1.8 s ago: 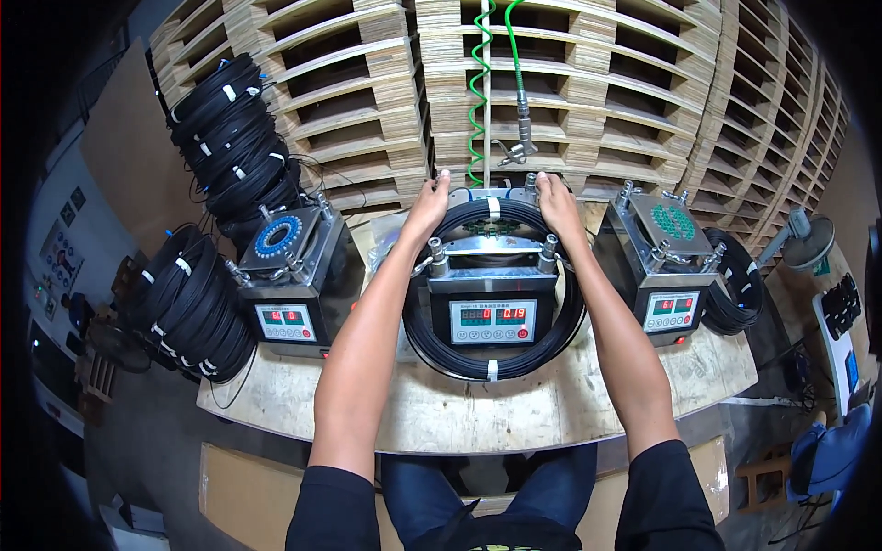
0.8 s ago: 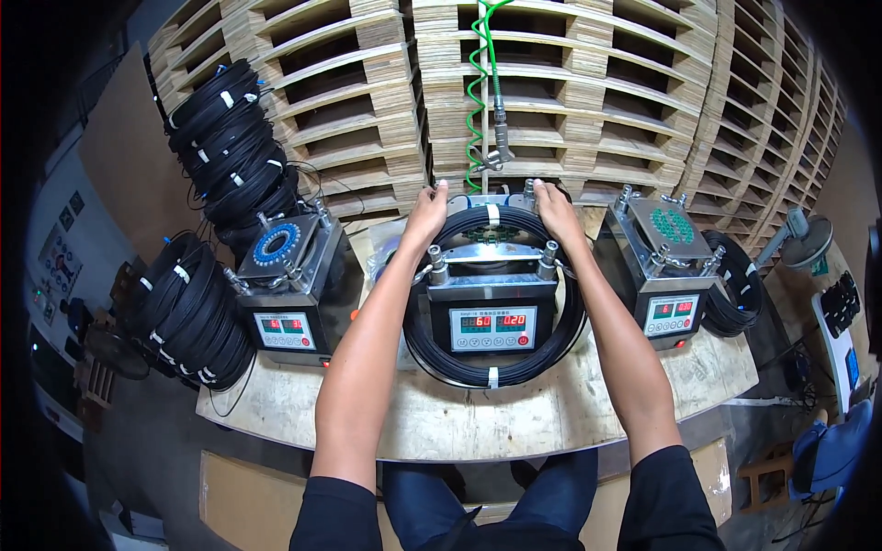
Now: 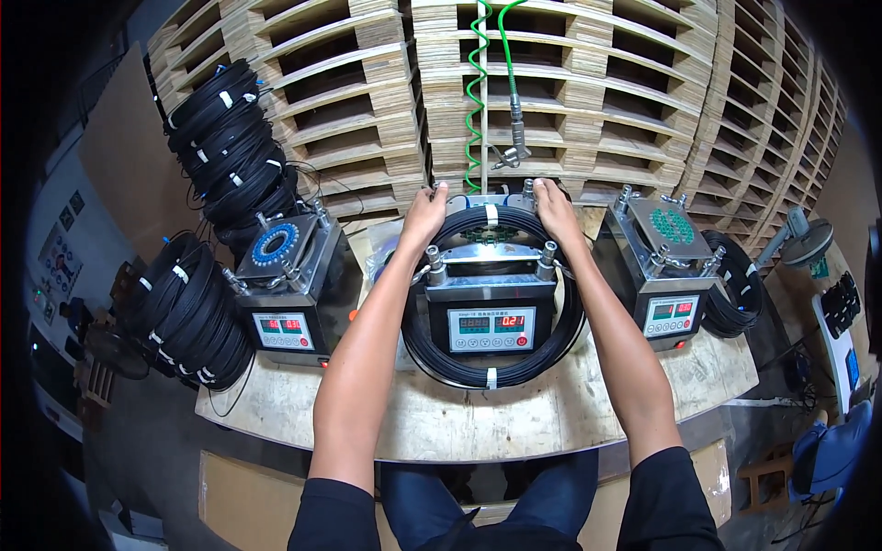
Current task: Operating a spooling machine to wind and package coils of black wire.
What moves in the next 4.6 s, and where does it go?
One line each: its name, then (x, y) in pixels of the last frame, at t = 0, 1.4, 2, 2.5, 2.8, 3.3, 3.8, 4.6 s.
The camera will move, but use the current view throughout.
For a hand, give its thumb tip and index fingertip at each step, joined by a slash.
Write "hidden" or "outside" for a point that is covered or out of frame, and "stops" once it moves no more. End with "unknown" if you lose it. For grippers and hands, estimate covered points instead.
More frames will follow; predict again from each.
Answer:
left hand: (448, 181)/(432, 188) (446, 178)/(423, 188) (446, 173)/(421, 187) (444, 169)/(421, 184) (449, 170)/(424, 185) (441, 174)/(420, 189) (444, 174)/(410, 185) (446, 176)/(419, 187)

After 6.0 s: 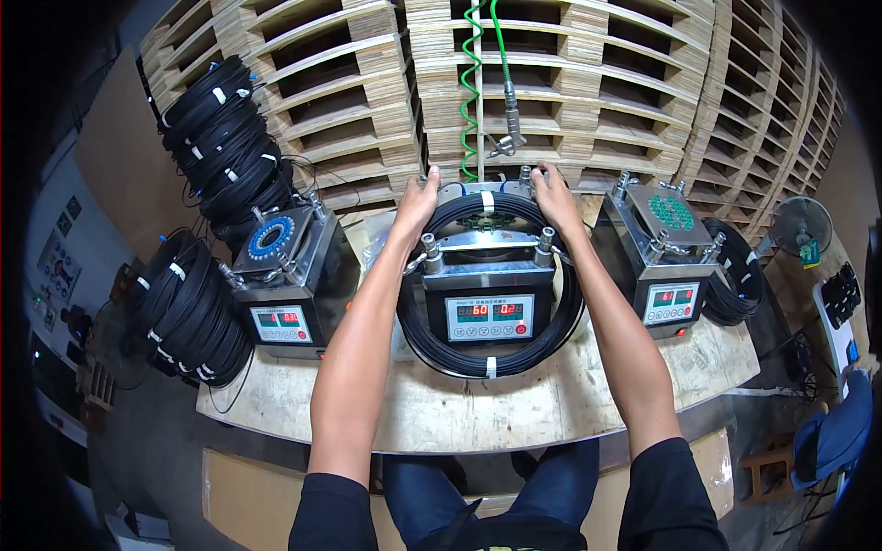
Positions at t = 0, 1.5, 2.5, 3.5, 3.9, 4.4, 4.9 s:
left hand: (438, 166)/(419, 177) (442, 170)/(426, 178) (440, 173)/(433, 189) (441, 167)/(417, 183) (443, 166)/(425, 180) (437, 169)/(426, 181) (431, 174)/(417, 184)

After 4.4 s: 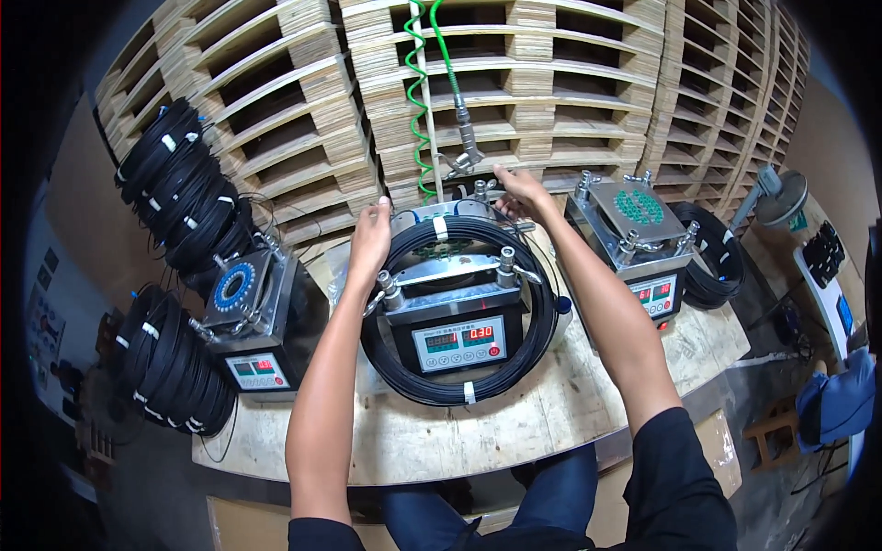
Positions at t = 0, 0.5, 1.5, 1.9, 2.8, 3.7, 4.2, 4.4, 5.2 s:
metal clamp lever: (492, 191) (488, 192) (475, 194) stops
metal clamp lever: (380, 212) (380, 212) (380, 212) (384, 217) (400, 209) (384, 213) stops
left hand: (388, 197)/(381, 209) (383, 202)/(372, 212) (385, 198)/(367, 204) (382, 203)/(391, 209) (389, 187)/(413, 197) (379, 298)/(369, 292) (399, 293)/(394, 288) (395, 302)/(372, 277) (411, 298)/(380, 264)
right hand: (495, 165)/(501, 186) (498, 178)/(490, 179) (477, 186)/(460, 179) (487, 199)/(490, 178) (484, 198)/(489, 178) (484, 194)/(490, 175) (507, 191)/(511, 180) (542, 237)/(550, 244) (509, 282)/(513, 284)

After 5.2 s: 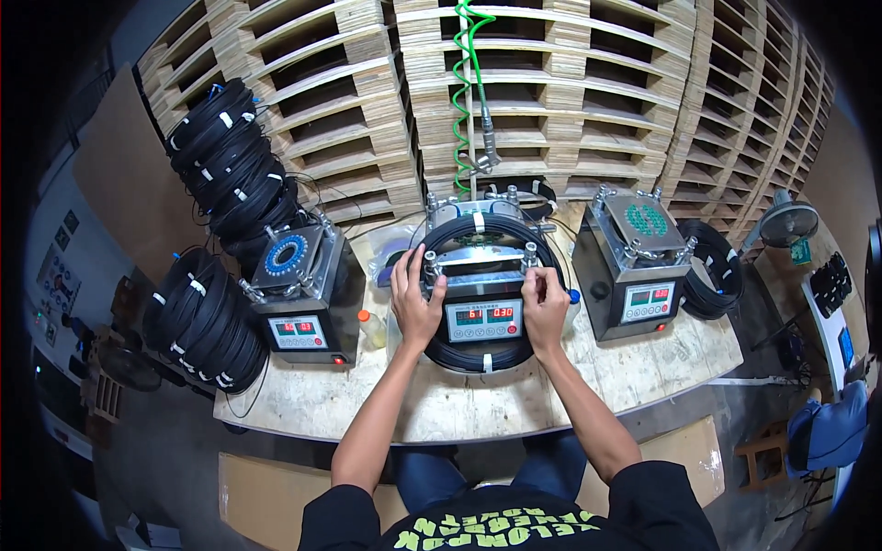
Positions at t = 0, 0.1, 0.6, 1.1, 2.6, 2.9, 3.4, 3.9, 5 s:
black cable coil with white tape: (488, 292) (488, 292) (488, 292) (488, 292) (488, 292) (488, 292) (488, 292) (475, 293) (483, 354)
left hand: (449, 276)/(424, 246) (444, 277)/(422, 248) (431, 277)/(421, 253) (429, 265)/(425, 245) (428, 194)/(427, 188) (407, 201)/(409, 189) (410, 207)/(426, 193) (468, 240)/(447, 211) (453, 315)/(444, 308)
right hand: (530, 270)/(533, 272) (522, 241)/(526, 241) (498, 213)/(493, 210) (490, 197)/(494, 192) (523, 197)/(522, 189) (539, 196)/(532, 183) (528, 200)/(515, 190) (499, 229)/(511, 212) (520, 300)/(521, 285)

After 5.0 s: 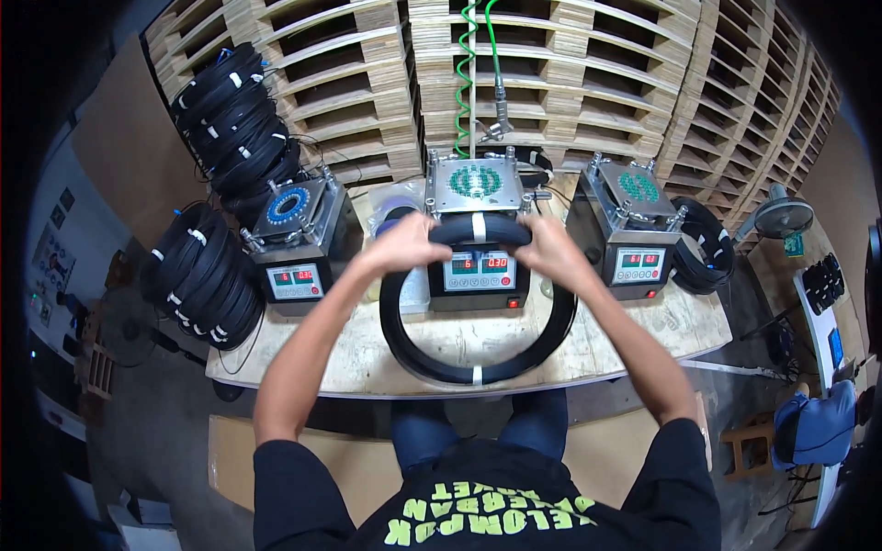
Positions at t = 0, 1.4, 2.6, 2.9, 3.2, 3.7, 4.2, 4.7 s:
black cable coil with white tape: (478, 299) (477, 387) (474, 374) stops
metal fixture plate with green sockets: (475, 182) (475, 182) (475, 182) (473, 183) (478, 164) (443, 154) (438, 143) (437, 137)
left hand: (451, 259)/(442, 254) (461, 342)/(455, 322) (422, 249)/(423, 255) (436, 184)/(431, 190) (443, 167)/(441, 167) (443, 179)/(435, 183) (436, 181)/(431, 190) (425, 176)/(398, 154)
right hand: (516, 249)/(518, 236) (504, 342)/(506, 321) (517, 253)/(510, 256) (514, 180)/(517, 188) (516, 156)/(514, 166) (462, 117)/(463, 129) (527, 124)/(523, 123) (485, 120)/(497, 110)

